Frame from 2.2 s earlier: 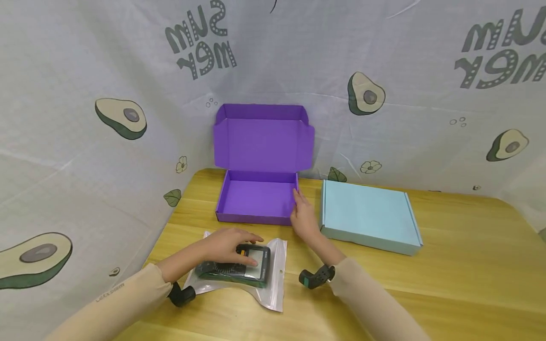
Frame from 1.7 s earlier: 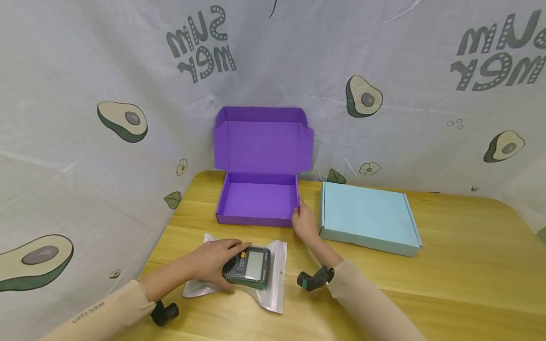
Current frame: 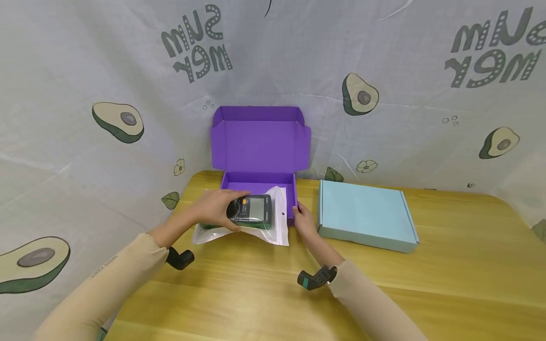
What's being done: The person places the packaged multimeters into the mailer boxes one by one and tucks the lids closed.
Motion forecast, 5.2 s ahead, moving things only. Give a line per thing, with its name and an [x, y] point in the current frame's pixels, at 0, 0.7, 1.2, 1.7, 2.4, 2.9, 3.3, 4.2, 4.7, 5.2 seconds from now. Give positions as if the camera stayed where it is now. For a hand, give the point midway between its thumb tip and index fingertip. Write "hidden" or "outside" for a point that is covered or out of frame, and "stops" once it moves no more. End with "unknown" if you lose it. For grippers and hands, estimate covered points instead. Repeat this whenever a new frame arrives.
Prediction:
multimeter in plastic pouch: [241, 211] [249, 187] [256, 191] [256, 196] stops
left hand: [254, 212] [262, 186] [268, 190] [270, 195] [271, 198] [235, 160] [227, 148] [237, 156] [226, 155] [217, 164]

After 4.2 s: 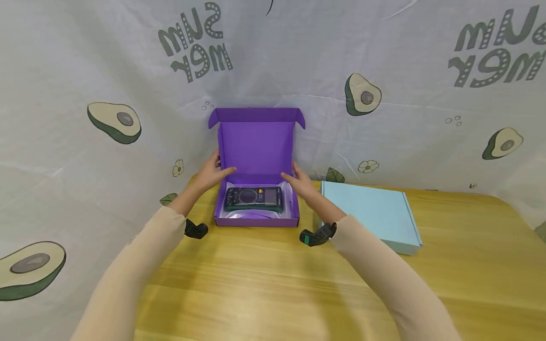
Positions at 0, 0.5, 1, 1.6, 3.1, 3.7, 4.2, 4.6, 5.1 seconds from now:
purple mailer box: [257, 178] [256, 179] [256, 183] [256, 193] [258, 204] stops
left hand: [237, 156] [225, 156] [217, 165] [223, 179] [225, 213] [226, 216] [231, 198] unknown
right hand: [298, 167] [310, 167] [317, 173] [310, 178] [306, 223] [306, 226] [297, 214] stops

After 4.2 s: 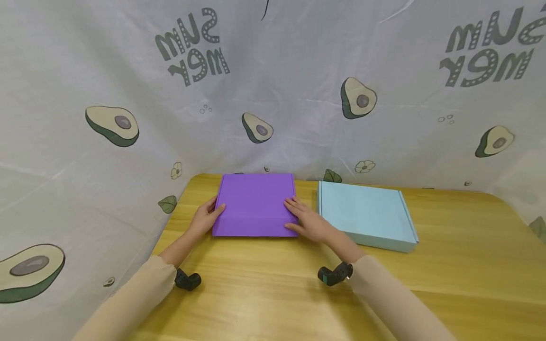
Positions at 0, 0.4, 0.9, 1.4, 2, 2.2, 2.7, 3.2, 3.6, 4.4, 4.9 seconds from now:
right hand: [295, 215] [298, 215] [298, 216] [299, 217] [300, 217] [299, 218] [299, 218] [299, 218] [299, 218] [302, 206] [302, 206]

